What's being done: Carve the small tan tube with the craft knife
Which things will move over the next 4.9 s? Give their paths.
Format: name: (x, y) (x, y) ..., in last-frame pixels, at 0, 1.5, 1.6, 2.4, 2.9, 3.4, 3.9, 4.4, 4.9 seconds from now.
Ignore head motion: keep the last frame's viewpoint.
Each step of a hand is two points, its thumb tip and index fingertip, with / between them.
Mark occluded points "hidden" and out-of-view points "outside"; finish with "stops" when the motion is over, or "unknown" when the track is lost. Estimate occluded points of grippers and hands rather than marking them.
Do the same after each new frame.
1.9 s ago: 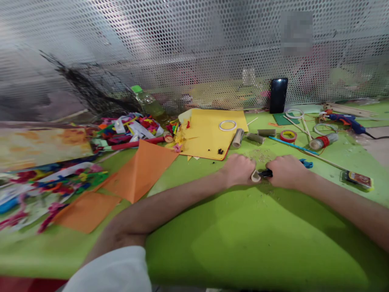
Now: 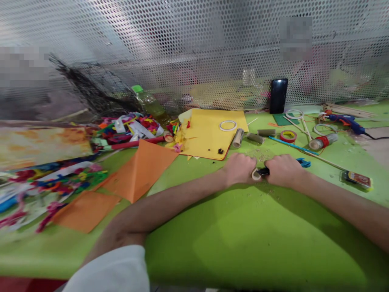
blue and black craft knife: (274, 170) (274, 169) (274, 169) (276, 170) (274, 169) (277, 169) (282, 167) (279, 174) (277, 174)
left hand: (259, 177)/(249, 168) (259, 176)/(250, 167) (259, 176)/(250, 167) (258, 177)/(250, 167) (259, 174)/(250, 169) (259, 175)/(251, 168) (261, 183)/(250, 174) (260, 185)/(250, 176) (259, 185)/(249, 177)
right hand: (267, 173)/(271, 173) (267, 171)/(270, 171) (267, 171)/(270, 171) (269, 172)/(273, 172) (269, 171)/(272, 170) (270, 172)/(273, 171) (276, 171)/(278, 170) (275, 178)/(276, 178) (273, 178)/(274, 177)

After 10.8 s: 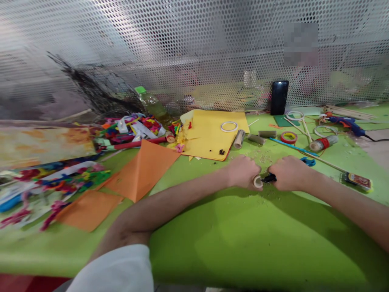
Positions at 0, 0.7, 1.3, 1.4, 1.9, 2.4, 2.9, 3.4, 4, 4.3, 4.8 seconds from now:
small tan tube: (258, 181) (260, 181) (259, 180) (259, 180) (260, 181) (259, 180) (253, 170) (253, 165) (257, 175) (258, 176) (259, 161)
blue and black craft knife: (279, 174) (276, 175) (281, 175) (281, 176) (280, 177) (277, 177) (281, 166) (288, 152) stops
left hand: (258, 188)/(251, 177) (261, 187)/(251, 177) (261, 187)/(250, 177) (261, 188)/(250, 178) (261, 188)/(250, 177) (261, 186)/(250, 177) (258, 177)/(250, 172) (263, 176)/(255, 169) (263, 190)/(260, 177) (264, 190)/(262, 177) (264, 176)/(258, 158)
right hand: (276, 180)/(276, 179) (273, 179)/(273, 178) (278, 181)/(278, 181) (278, 181)/(278, 181) (275, 181)/(277, 180) (271, 181)/(274, 179) (271, 167)/(277, 172) (269, 153)/(278, 154) (277, 143)/(283, 146) stops

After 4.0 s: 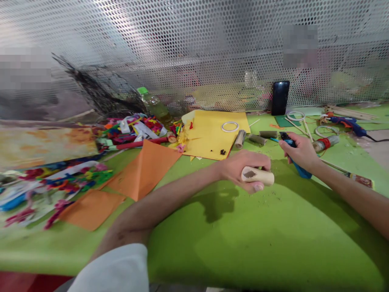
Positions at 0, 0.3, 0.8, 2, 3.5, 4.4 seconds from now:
small tan tube: (258, 175) (258, 176) (260, 161) (258, 154) (256, 159) (258, 160)
blue and black craft knife: (292, 150) (292, 150) (291, 150) (286, 161) (282, 167) (276, 168)
left hand: (264, 190)/(261, 177) (265, 190)/(263, 177) (265, 176)/(259, 158) (261, 166)/(264, 150) (262, 169)/(259, 162) (260, 169)/(260, 160)
right hand: (278, 143)/(284, 146) (277, 144)/(284, 147) (277, 143)/(283, 146) (273, 161)/(274, 163) (272, 167)/(270, 166) (269, 168)/(267, 166)

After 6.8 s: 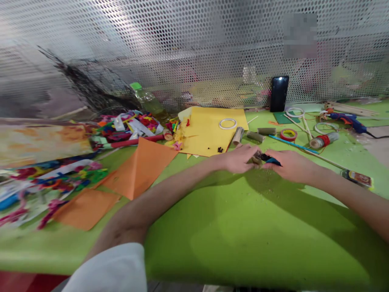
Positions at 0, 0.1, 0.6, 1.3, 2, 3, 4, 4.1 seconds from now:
blue and black craft knife: (281, 165) (280, 165) (276, 164) (275, 166) (280, 170) (280, 170) (282, 173) (282, 173)
right hand: (264, 163)/(265, 158) (266, 164)/(265, 157) (268, 166)/(268, 162) (266, 167)/(262, 162) (263, 167)/(260, 165) (264, 167)/(264, 169) (265, 169)/(268, 173) (265, 170)/(267, 173)

